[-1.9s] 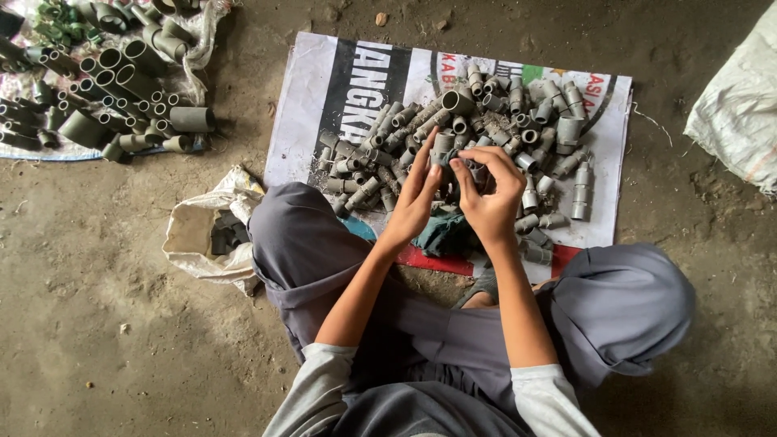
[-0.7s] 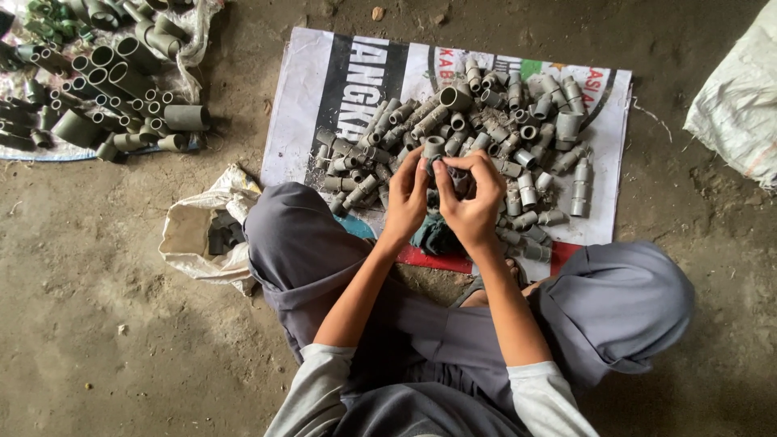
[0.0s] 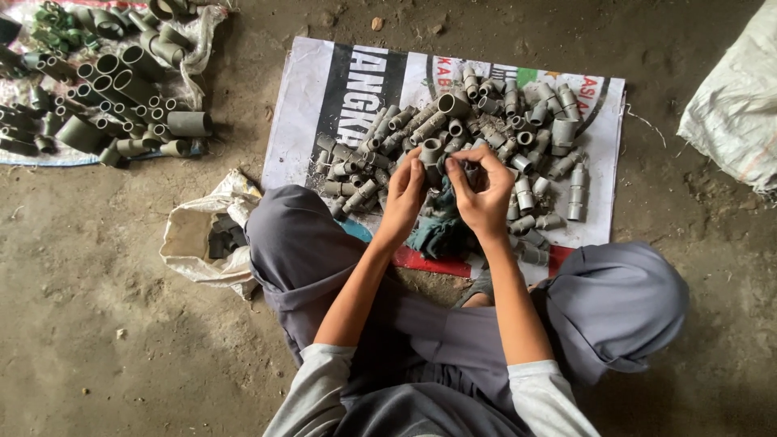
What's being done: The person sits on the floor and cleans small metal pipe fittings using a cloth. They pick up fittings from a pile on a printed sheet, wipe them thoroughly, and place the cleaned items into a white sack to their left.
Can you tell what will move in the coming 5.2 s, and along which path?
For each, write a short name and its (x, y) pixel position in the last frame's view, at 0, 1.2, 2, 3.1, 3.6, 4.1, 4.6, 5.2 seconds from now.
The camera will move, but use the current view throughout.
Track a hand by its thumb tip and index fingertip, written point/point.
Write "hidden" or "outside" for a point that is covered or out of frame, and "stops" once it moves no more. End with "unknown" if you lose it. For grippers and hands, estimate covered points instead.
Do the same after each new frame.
grey threaded pipe fitting: (431, 155) (428, 153) (429, 153) (433, 155) (435, 153) (446, 168) (432, 157) (439, 156)
left hand: (416, 165)/(434, 150) (429, 165)/(425, 151) (432, 166)/(424, 142) (428, 165)/(429, 143) (431, 162)/(430, 152) (445, 180)/(438, 165) (435, 167)/(426, 144) (438, 170)/(430, 137)

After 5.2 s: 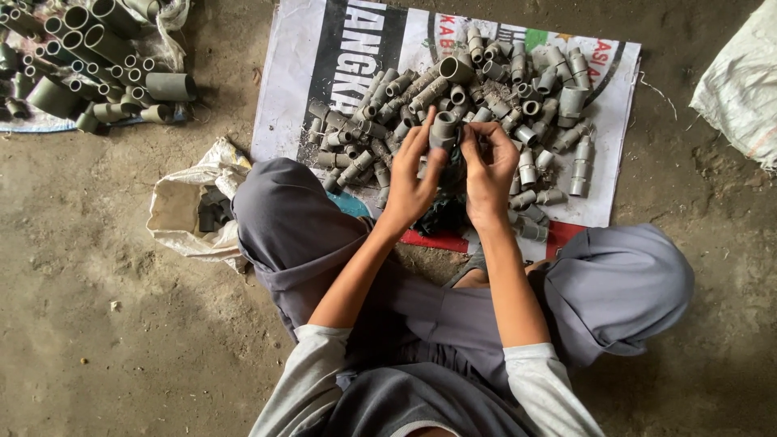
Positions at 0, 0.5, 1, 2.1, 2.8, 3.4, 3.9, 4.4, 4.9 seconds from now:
grey threaded pipe fitting: (443, 131) (440, 128) (427, 133) (440, 133) (432, 122) (442, 127) (441, 126) (446, 134) (435, 127)
left hand: (441, 147)/(435, 110) (431, 143)/(438, 116) (412, 139)/(427, 121) (436, 147)/(440, 141) (426, 139)/(435, 116) (431, 146)/(449, 127) (432, 150)/(436, 117) (433, 148)/(454, 128) (434, 146)/(438, 111)
right hand: (464, 127)/(460, 132) (449, 136)/(457, 133) (430, 153)/(440, 155) (445, 147)/(455, 159) (435, 141)/(440, 134) (458, 134)/(463, 132) (457, 135)/(458, 136) (461, 136)/(468, 143) (448, 138)/(449, 133)

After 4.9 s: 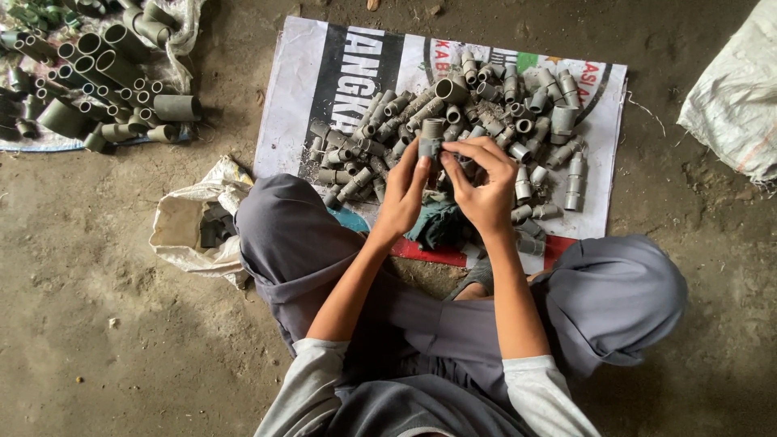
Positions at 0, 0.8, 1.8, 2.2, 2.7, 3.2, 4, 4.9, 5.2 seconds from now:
grey threaded pipe fitting: (430, 141) (447, 137) (462, 136) (468, 135) (466, 135) (473, 136) (463, 139) (470, 135) (473, 138)
teal cloth rag: (437, 225) (445, 227) (453, 223) (457, 221) (458, 216) (454, 220) (455, 219) stops
left hand: (428, 159)/(432, 127) (435, 150)/(444, 126) (455, 150)/(461, 128) (457, 148)/(464, 126) (462, 146)/(469, 134) (471, 147)/(471, 128) (455, 147)/(472, 164) (458, 143)/(467, 122) (472, 151)/(475, 132)
right hand: (441, 151)/(442, 147) (461, 141)/(464, 143) (473, 153)/(473, 148) (485, 142)/(486, 136) (479, 145)/(478, 143) (493, 138)/(492, 132) (482, 157)/(479, 151) (479, 146)/(484, 141) (488, 144)/(489, 143)

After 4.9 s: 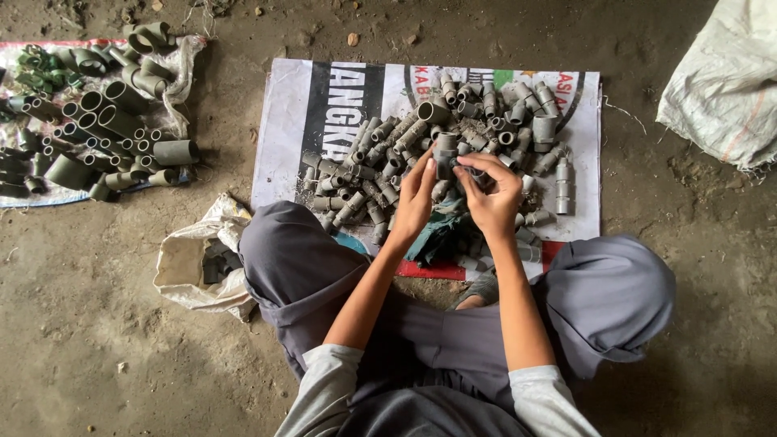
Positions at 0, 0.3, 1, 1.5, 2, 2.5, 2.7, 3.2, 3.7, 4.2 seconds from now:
grey threaded pipe fitting: (446, 154) (449, 157) (452, 157) (447, 157) (447, 159) (448, 181) (432, 179) (429, 182) (441, 201) (435, 206)
teal cloth rag: (441, 234) (444, 233) (441, 231) (439, 230) (442, 230) (455, 211) (450, 212) (448, 214) (459, 215) (461, 217)
left hand: (434, 163)/(442, 143) (449, 169)/(451, 151) (452, 175)/(448, 150) (440, 165)/(444, 145) (437, 172)/(433, 138) (468, 187)/(468, 166) (445, 175)/(450, 164) (449, 178)/(448, 170) (458, 201)/(458, 192) (460, 214)/(445, 202)
right hand: (454, 165)/(458, 159) (462, 162)/(463, 160) (469, 162)/(471, 154) (444, 189)/(447, 184) (468, 166)/(475, 161) (486, 162)/(492, 158) (490, 163)/(493, 159) (458, 182)/(459, 184) (479, 177)/(494, 173) (472, 184)/(479, 184)

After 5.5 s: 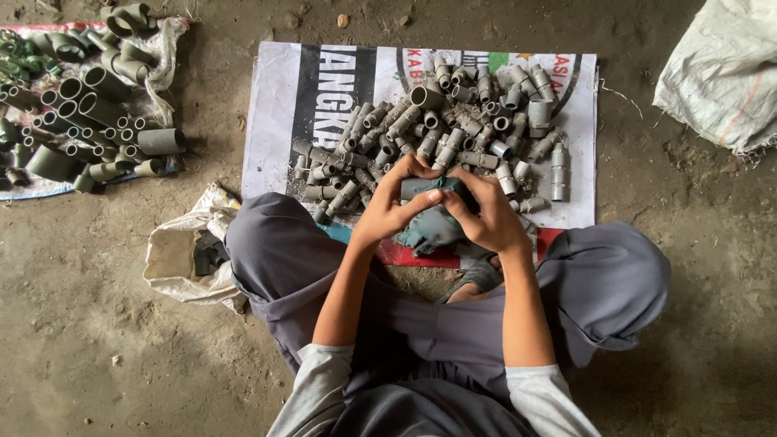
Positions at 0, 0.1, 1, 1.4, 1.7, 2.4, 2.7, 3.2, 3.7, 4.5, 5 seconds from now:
teal cloth rag: (439, 221) (438, 222) (434, 220) (435, 225) (429, 223) (430, 230) (427, 235) (431, 234) (422, 229) (422, 229) (427, 240)
left hand: (439, 194)/(432, 179) (443, 198)/(436, 182) (431, 167)/(433, 180) (426, 163)/(426, 195) (411, 165)/(430, 191) (418, 165)/(418, 197) (412, 193)/(415, 203) (403, 164)/(417, 194) (423, 174)/(419, 186) (416, 163)/(421, 177) (407, 193)/(421, 200)
right hand: (439, 191)/(442, 203) (445, 190)/(450, 210) (450, 166)/(451, 194) (428, 193)/(447, 204) (436, 174)/(449, 205) (430, 187)/(441, 204) (430, 173)/(433, 213) (428, 188)/(434, 198) (434, 180)/(436, 202) (426, 185)/(438, 203) (421, 178)/(413, 204)

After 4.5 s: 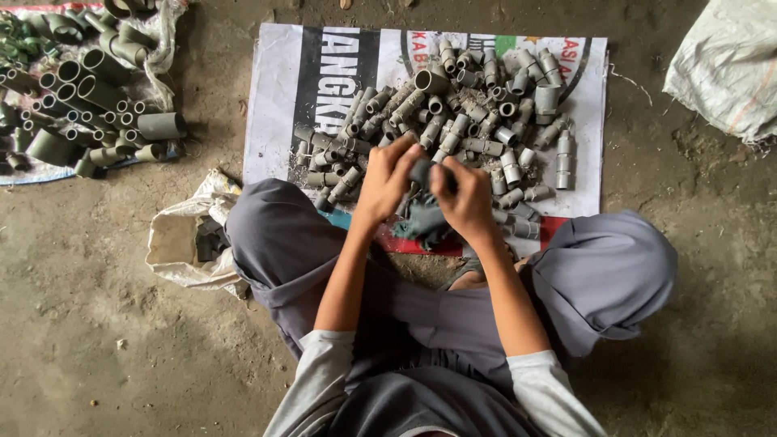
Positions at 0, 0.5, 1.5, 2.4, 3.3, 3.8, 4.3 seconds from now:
grey threaded pipe fitting: (421, 171) (424, 188) (401, 132) (417, 153) stops
teal cloth rag: (424, 215) (429, 227) (445, 195) (431, 213) (427, 211) (429, 209) (421, 207)
left hand: (419, 148)/(423, 162) (410, 179)/(423, 186) (388, 143)/(416, 111) (407, 172)/(438, 148) (423, 171)/(442, 145) (430, 168)/(448, 144) (429, 168)/(440, 136)
right hand: (429, 170)/(440, 189) (423, 163)/(416, 190) (462, 165)/(483, 164) (436, 177)/(443, 175) (445, 173)/(441, 170) (456, 173)/(452, 173) (447, 169)/(429, 170)

